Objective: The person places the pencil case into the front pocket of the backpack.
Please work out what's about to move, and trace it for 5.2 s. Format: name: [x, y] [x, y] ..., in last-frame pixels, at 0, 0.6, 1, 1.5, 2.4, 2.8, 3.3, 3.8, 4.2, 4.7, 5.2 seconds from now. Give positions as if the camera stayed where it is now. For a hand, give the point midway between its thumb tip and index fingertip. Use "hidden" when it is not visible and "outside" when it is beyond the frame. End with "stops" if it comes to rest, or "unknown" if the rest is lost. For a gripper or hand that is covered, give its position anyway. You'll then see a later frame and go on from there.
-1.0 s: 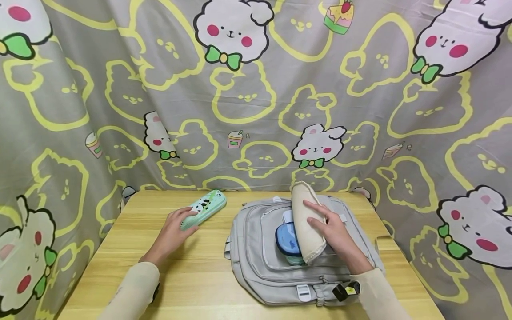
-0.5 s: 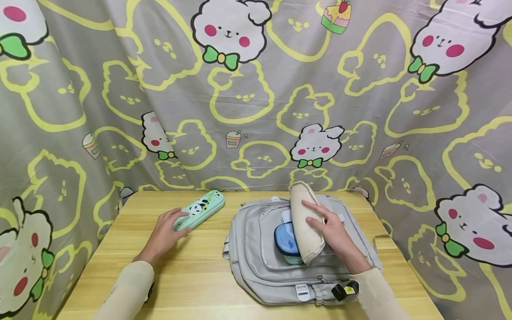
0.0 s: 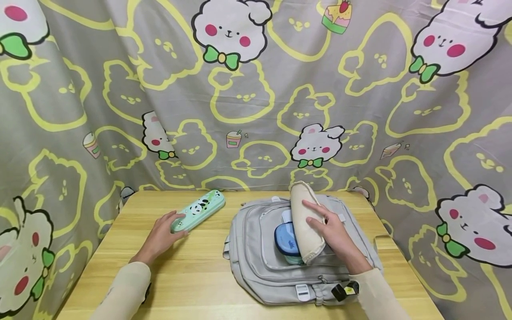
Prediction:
mint green panda pencil case: [199, 210] [198, 210] [199, 212] [203, 212] [229, 211] [242, 211] [257, 213] [262, 213] stops
left hand: [185, 225] [182, 225] [181, 226] [184, 223] [207, 220] [220, 220] [235, 219] [240, 219] stops

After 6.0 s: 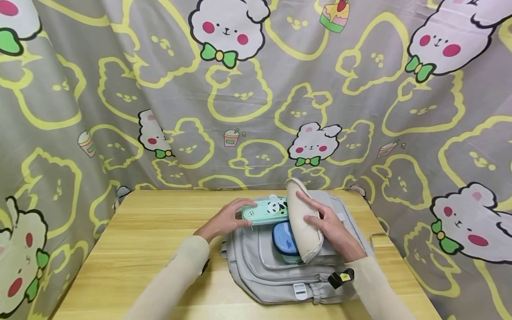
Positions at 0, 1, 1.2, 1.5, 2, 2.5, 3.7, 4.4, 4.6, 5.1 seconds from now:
left hand: [255, 216] [269, 213] [267, 211] [263, 210] [260, 210] [259, 211] [272, 211] [277, 210] [277, 210] [263, 205]

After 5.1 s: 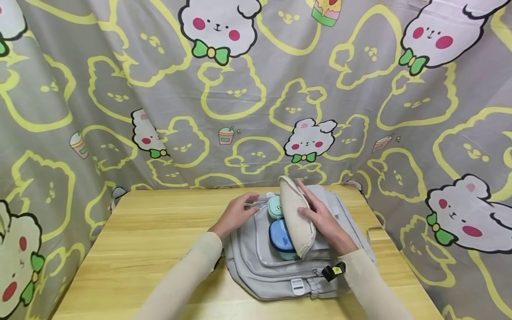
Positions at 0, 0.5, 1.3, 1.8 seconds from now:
gray backpack pocket flap with cream lining: [297, 217] [287, 218] [276, 223] hidden
left hand: [259, 202] [241, 204] [222, 205] unknown
right hand: [298, 194] [288, 195] [262, 215] unknown

